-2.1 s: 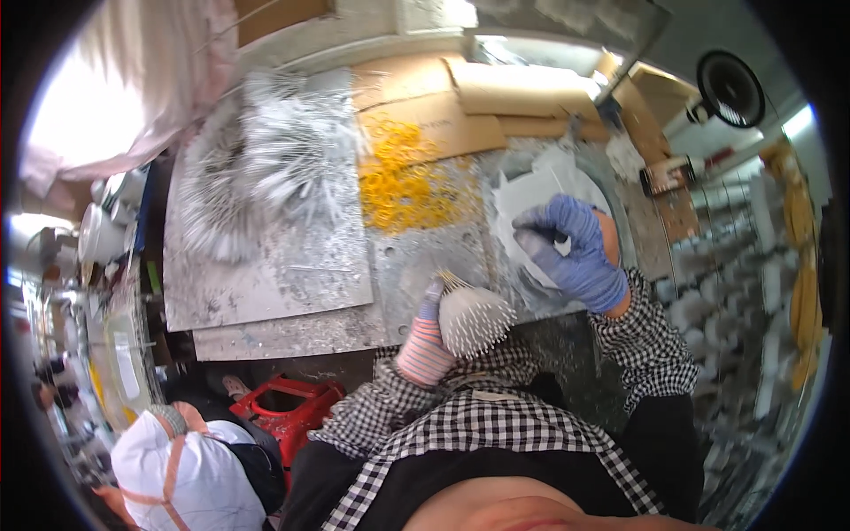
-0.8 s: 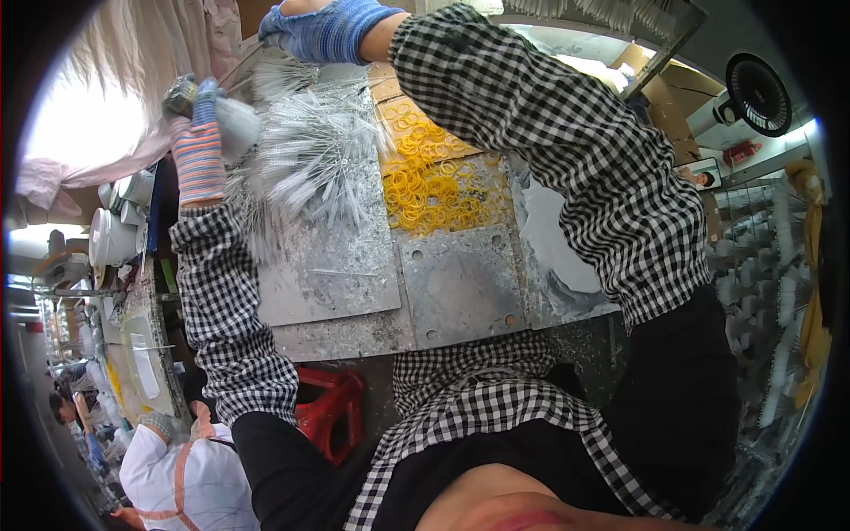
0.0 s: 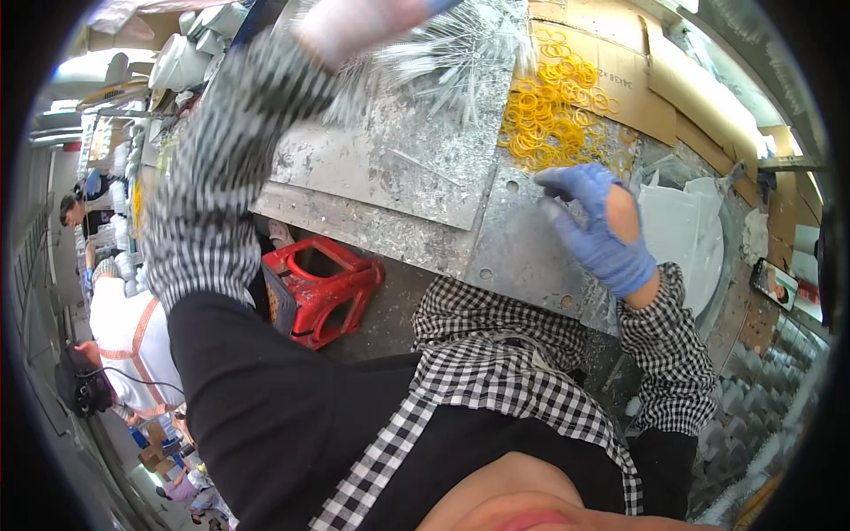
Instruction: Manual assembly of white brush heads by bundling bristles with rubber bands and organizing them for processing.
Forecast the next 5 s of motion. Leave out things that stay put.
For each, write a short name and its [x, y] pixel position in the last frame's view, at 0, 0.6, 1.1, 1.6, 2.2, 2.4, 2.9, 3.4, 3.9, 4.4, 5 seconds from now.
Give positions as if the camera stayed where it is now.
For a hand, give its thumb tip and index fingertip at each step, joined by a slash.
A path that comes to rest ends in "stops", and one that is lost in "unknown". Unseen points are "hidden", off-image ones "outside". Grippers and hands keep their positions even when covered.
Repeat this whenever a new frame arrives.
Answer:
bundle of white wire-stem brushes: hidden [336, 67] [332, 134] [387, 194] [394, 152] [392, 137] [507, 288] [504, 268] [479, 255] [461, 304] [468, 204]
single thin wire-stem brush: hidden hidden hidden hidden [438, 183] [467, 190] [552, 214] [540, 263] hidden hidden hidden
left hand: outside [355, 99]/[324, 47] [324, 139]/[332, 108] [384, 199]/[394, 176] [402, 161]/[397, 127] [415, 149]/[407, 122] [519, 303]/[542, 278] [500, 244]/[520, 221] [467, 223]/[484, 215] [481, 317]/[486, 283] [488, 243]/[468, 191]
right hand: [549, 204]/[543, 176] [447, 168]/[439, 161] [417, 155]/[413, 140] [380, 121]/[372, 119] [431, 202]/[437, 185] [499, 189]/[494, 188] [564, 176]/[562, 169] [546, 275]/[551, 264] [538, 284]/[542, 273] [481, 268]/[481, 259] [481, 258]/[500, 196]

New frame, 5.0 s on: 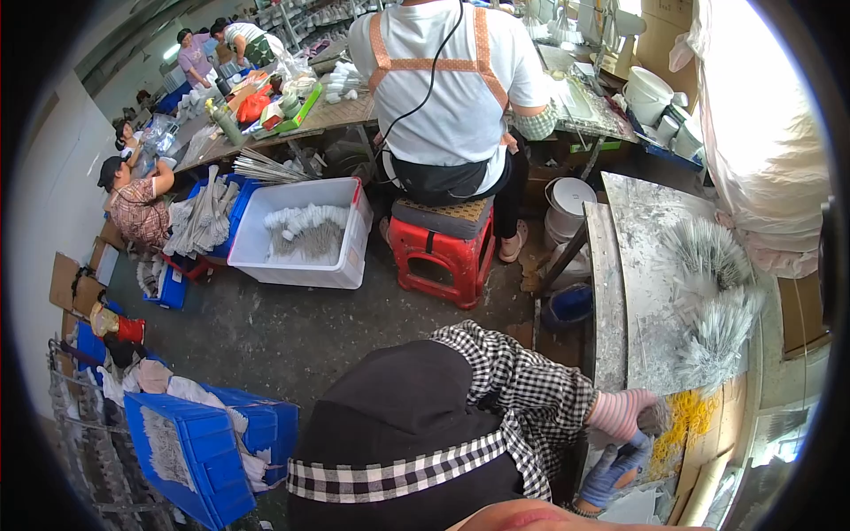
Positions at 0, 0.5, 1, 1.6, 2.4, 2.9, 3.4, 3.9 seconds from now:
bundle of white wire-stem brushes: [647, 422] [646, 462] [642, 445] [639, 445] [635, 445] [620, 453] [605, 454] [573, 454]
left hand: [641, 448]/[656, 419] [637, 478]/[661, 453] [635, 457]/[653, 442] [618, 482]/[631, 475] [615, 465]/[651, 434] [591, 462]/[639, 444] [582, 452]/[631, 440] [554, 454]/[561, 446]
right hand: [613, 444]/[641, 435] [601, 434]/[635, 423] [622, 466]/[648, 448] [639, 427]/[664, 393] [602, 423]/[655, 413] [582, 426]/[623, 409] [577, 443]/[604, 435] [550, 460]/[567, 453]

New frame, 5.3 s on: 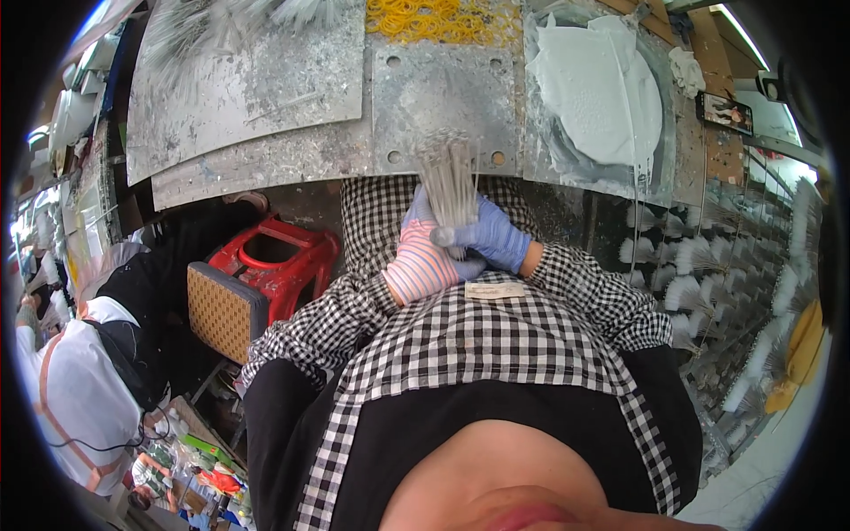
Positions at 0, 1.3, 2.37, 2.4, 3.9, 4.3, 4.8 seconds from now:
bundle of white wire-stem brushes: [450, 189] [437, 84] hidden hidden [405, 159] [429, 191] [420, 127]
left hand: [490, 269]/[454, 189] [465, 89]/[456, 66] [429, 141]/[426, 111] [434, 145]/[431, 115] [472, 157]/[400, 45] [495, 251]/[497, 94] [471, 124]/[461, 82]
right hand: [435, 240]/[434, 196] [438, 133]/[444, 80] [335, 216]/[285, 152] [345, 213]/[298, 150] [411, 238]/[395, 151] [428, 249]/[415, 106] [407, 163]/[433, 73]

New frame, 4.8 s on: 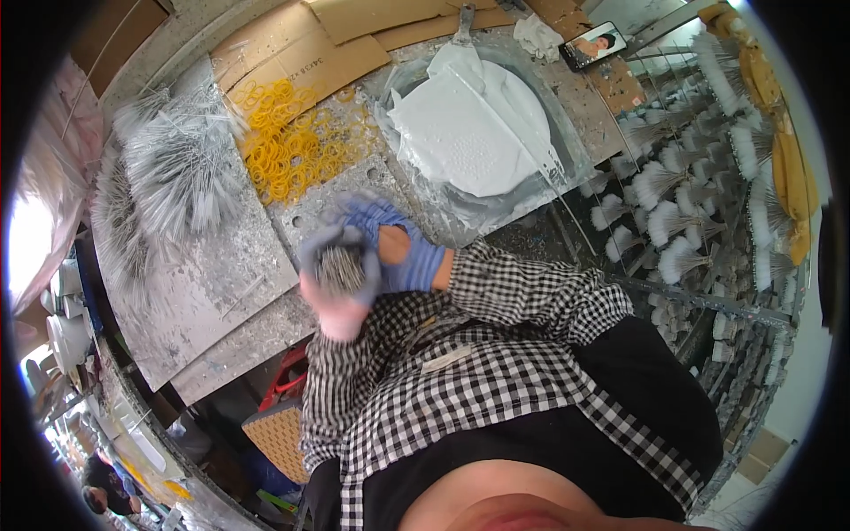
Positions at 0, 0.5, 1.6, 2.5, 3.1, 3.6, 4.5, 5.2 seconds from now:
bundle of white wire-stem brushes: [341, 267] [342, 304] [326, 276] [341, 246] [353, 225] [343, 241] [324, 275] [272, 296]
left hand: [372, 247]/[344, 223] [360, 291]/[280, 215] [364, 265]/[334, 249] [375, 245]/[350, 232] [378, 217]/[364, 207] [383, 228]/[362, 211] [353, 249]/[341, 248] [295, 266]/[281, 265]
right hand: [353, 292]/[330, 213] [369, 323]/[342, 274] [349, 303]/[313, 233] [351, 276]/[327, 217] [379, 245]/[355, 193] [292, 333]/[253, 311] [321, 166]/[323, 157] [336, 291]/[329, 274]

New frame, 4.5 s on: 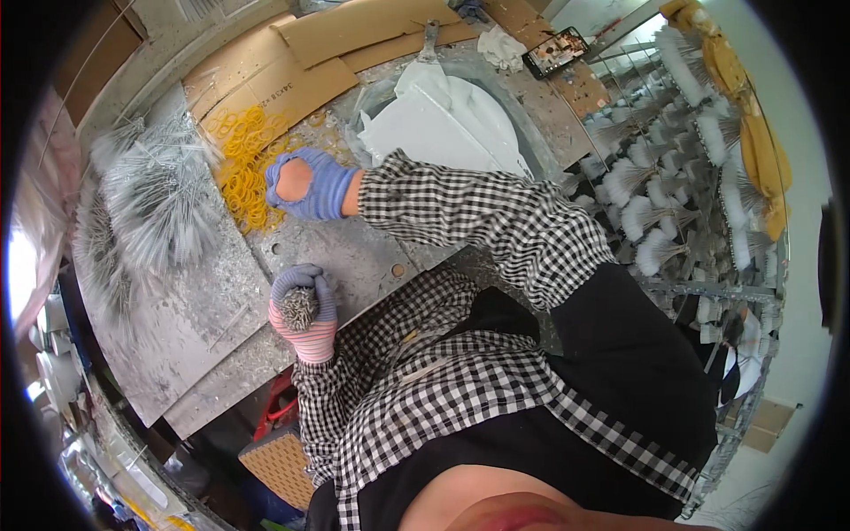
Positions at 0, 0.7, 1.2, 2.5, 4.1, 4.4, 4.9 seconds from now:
bundle of white wire-stem brushes: [300, 305] [252, 329] [309, 292] [265, 304] [368, 304] [328, 341] [314, 265]
yellow rubber band: hidden hidden hidden [290, 282] [366, 317] [289, 318] hidden
left hand: [325, 278]/[314, 278] [272, 299]/[258, 299] [322, 278]/[313, 278] [276, 284]/[266, 284] [360, 308]/[350, 295] [336, 335]/[332, 314] [323, 294]/[286, 234]
right hand: [288, 200]/[290, 191] [310, 319]/[303, 303] [295, 210]/[285, 205] [294, 269]/[291, 257] [288, 291]/[282, 266] [265, 260]/[262, 270] [315, 290]/[272, 239]

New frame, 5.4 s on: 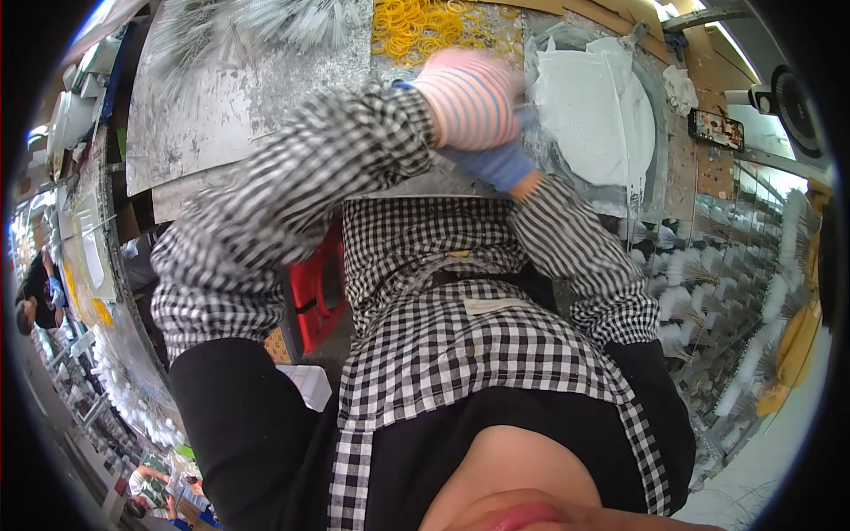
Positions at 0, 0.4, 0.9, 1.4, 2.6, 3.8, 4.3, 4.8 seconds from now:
bundle of white wire-stem brushes: [504, 109] [521, 101] hidden hidden hidden [424, 117] [449, 152] [450, 140]
left hand: [545, 122]/[516, 100] [537, 116]/[525, 84] [651, 142]/[633, 121] [642, 122]/[622, 107] [652, 129]/[629, 113] [465, 158]/[460, 115] [452, 157]/[468, 135] [479, 180]/[461, 147]
right hand: [426, 160]/[429, 102] [404, 139]/[398, 90] [539, 131]/[557, 88] [559, 110]/[572, 93] [562, 108]/[573, 99] [486, 235]/[469, 234] [487, 250]/[489, 242] [480, 242]/[476, 232]

